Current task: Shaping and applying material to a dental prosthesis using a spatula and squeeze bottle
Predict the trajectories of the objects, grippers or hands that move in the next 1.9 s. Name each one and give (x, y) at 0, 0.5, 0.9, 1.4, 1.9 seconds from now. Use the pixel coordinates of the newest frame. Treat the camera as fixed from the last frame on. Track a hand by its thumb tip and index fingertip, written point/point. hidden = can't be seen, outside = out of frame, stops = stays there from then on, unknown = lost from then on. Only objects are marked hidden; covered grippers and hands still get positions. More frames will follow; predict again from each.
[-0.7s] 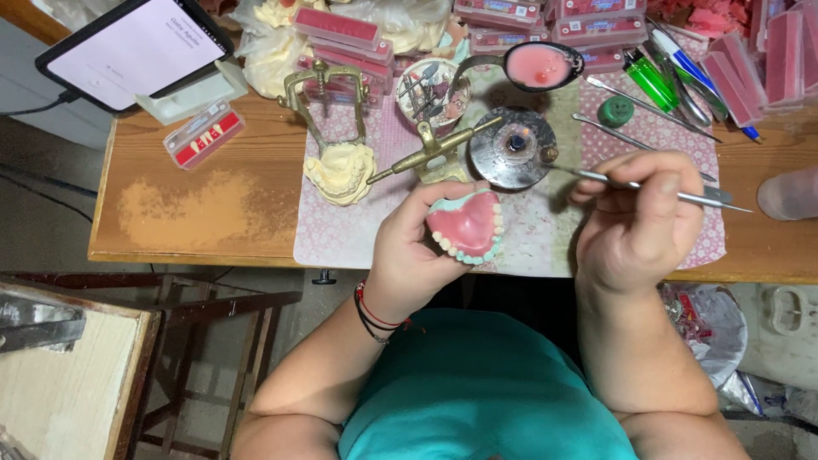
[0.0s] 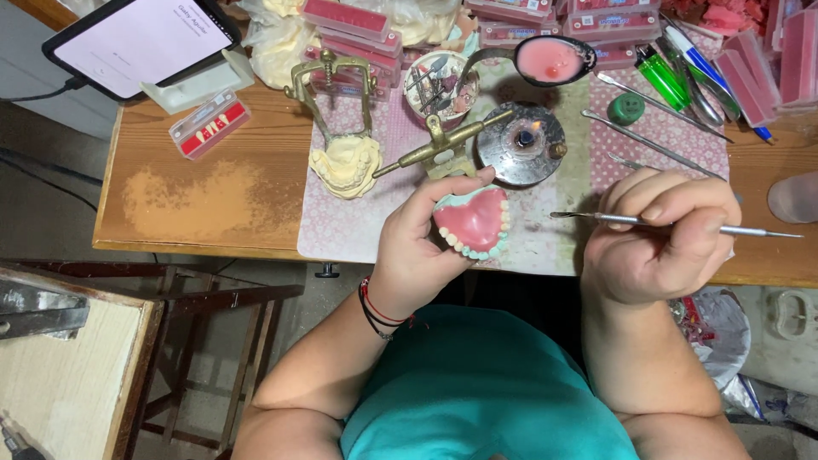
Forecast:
left hand: (492, 240)/(476, 187) (489, 232)/(473, 184) (494, 233)/(477, 180) (492, 234)/(476, 169) (492, 229)/(472, 163)

